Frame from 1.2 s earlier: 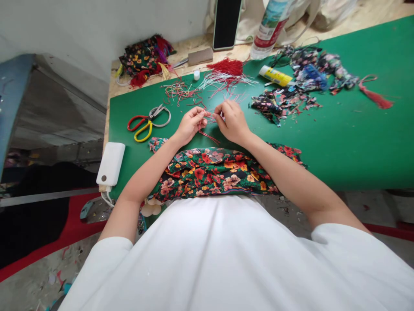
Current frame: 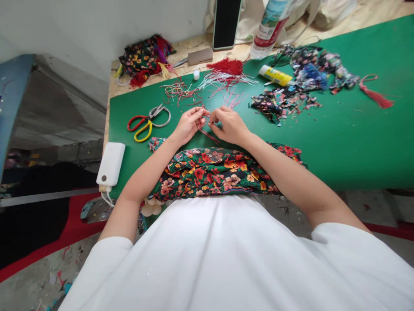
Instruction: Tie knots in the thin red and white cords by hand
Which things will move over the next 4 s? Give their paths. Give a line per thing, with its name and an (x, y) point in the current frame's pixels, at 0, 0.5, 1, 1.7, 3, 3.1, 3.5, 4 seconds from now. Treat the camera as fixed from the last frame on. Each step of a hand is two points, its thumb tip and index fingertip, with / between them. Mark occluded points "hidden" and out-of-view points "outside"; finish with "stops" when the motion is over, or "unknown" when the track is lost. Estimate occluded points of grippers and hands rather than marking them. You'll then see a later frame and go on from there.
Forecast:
right hand: (211, 124)/(209, 124) (211, 130)/(208, 129) (212, 113)/(210, 109) (213, 111)/(216, 116) (209, 125)/(208, 125) (209, 127)/(208, 127) (209, 131)/(209, 132) (216, 113)/(214, 116)

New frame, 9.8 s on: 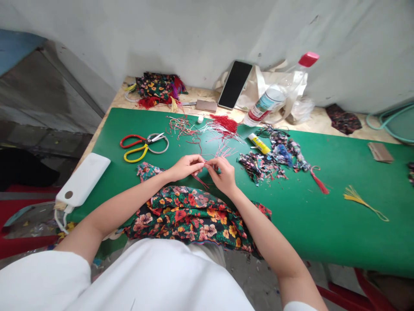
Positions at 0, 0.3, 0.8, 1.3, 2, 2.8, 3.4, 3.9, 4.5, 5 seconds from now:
left hand: (207, 164)/(204, 167) (206, 164)/(203, 167) (207, 164)/(204, 167) (206, 165)/(204, 168) (208, 167)/(207, 169) (205, 162)/(205, 165) (200, 154)/(199, 156) (197, 152)/(194, 153) (201, 155)/(198, 157) (202, 155)/(199, 157)
right hand: (206, 165)/(206, 166) (206, 165)/(207, 166) (206, 164)/(207, 166) (206, 165)/(205, 164) (207, 164)/(207, 167) (203, 169)/(202, 163) (202, 169)/(205, 177) (196, 177)/(202, 183) (207, 154)/(207, 152) (209, 152)/(209, 154)

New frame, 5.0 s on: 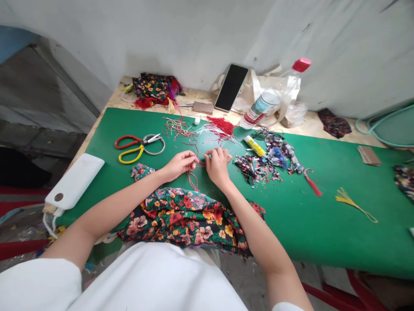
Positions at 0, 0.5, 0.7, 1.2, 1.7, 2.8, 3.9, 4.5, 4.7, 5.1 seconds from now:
left hand: (198, 157)/(195, 159) (198, 156)/(198, 158) (198, 156)/(198, 158) (199, 157)/(199, 159) (198, 157)/(199, 158) (200, 160)/(199, 163) (201, 162)/(199, 164) stops
right hand: (205, 154)/(206, 155) (201, 160)/(200, 161) (200, 161)/(199, 162) (198, 164)/(198, 164) (198, 162)/(199, 167) (202, 162)/(202, 164) (203, 160)/(203, 165) (201, 162)/(202, 167) stops

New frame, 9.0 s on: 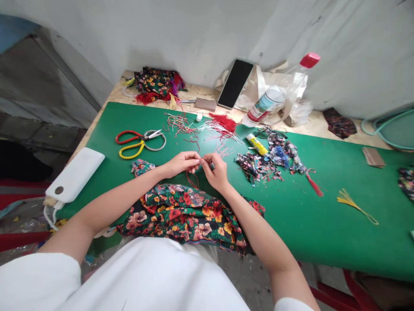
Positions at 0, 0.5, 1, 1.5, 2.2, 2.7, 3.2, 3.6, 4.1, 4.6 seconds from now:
left hand: (202, 161)/(199, 164) (203, 162)/(198, 165) (204, 162)/(200, 166) (203, 162)/(202, 166) (201, 161)/(201, 163) (191, 145)/(189, 146) (195, 151)/(194, 153) (198, 153)/(195, 155) stops
right hand: (202, 159)/(202, 163) (201, 161)/(200, 159) (200, 161)/(201, 164) (201, 160)/(202, 164) (194, 167)/(201, 169) (199, 162)/(204, 171) (191, 169)/(199, 176) (203, 161)/(202, 161) (204, 160)/(204, 160) (207, 158)/(205, 160)

